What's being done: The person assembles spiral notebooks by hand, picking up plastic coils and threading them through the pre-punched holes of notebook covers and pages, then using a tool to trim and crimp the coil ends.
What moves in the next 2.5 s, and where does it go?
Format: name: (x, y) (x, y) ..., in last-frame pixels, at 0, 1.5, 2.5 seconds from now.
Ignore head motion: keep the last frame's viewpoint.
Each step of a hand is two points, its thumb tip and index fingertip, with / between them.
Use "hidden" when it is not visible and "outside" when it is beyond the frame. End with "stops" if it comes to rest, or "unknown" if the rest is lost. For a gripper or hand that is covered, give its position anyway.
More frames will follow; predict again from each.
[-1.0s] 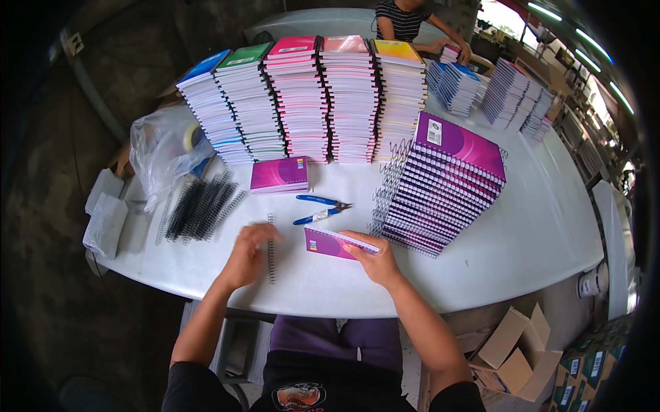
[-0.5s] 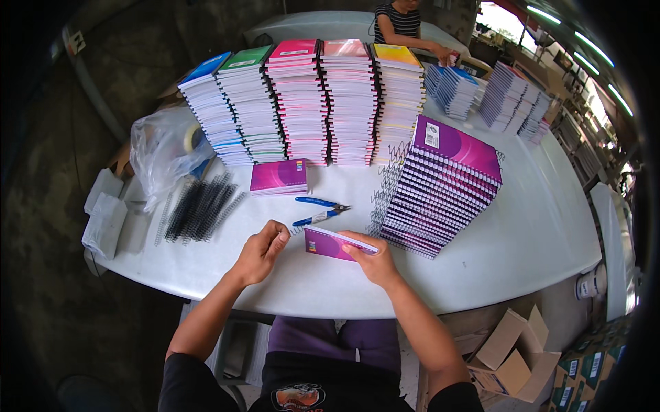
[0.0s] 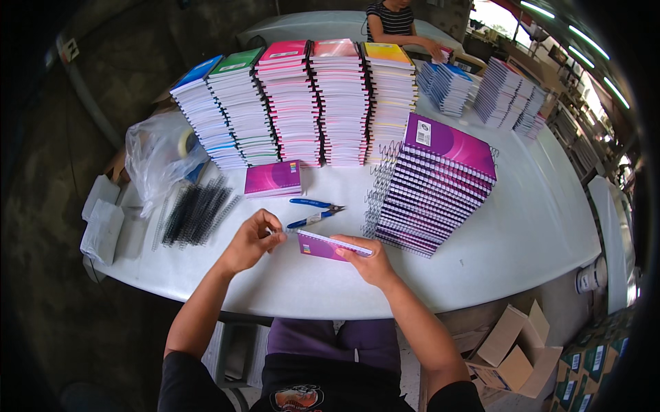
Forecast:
purple notebook: (332, 246) (318, 248) (317, 249)
left hand: (284, 234)/(278, 231) (295, 243)/(297, 235) (298, 247)/(299, 237)
right hand: (339, 252)/(332, 238) (327, 256)/(317, 239) (327, 255)/(316, 240)

